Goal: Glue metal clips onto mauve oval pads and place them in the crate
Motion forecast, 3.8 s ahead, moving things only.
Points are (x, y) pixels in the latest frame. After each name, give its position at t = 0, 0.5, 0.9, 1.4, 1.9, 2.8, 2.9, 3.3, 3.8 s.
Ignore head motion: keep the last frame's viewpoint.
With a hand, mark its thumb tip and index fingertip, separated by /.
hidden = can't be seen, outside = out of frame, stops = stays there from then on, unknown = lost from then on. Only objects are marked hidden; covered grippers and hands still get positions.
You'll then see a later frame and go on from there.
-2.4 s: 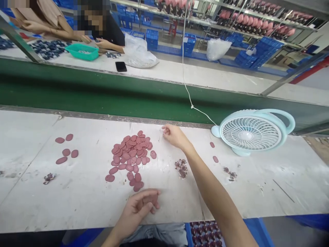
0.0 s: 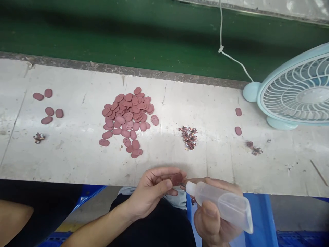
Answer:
mauve oval pad: (176, 179) (176, 180) (177, 180) (175, 183) (169, 176) (169, 177) (171, 178) (173, 179) (175, 178)
translucent glue bottle: hidden hidden (233, 208) (229, 160) (238, 159) stops
small metal clip: hidden hidden hidden hidden (192, 148) (191, 179) (184, 184) (179, 178) (179, 176)
left hand: (174, 181)/(178, 170) (174, 181)/(179, 171) (174, 182)/(180, 171) (171, 184)/(179, 174) (164, 176)/(171, 167) (167, 179)/(171, 168) (168, 182)/(172, 170) (172, 185)/(172, 172) (171, 182)/(172, 186)

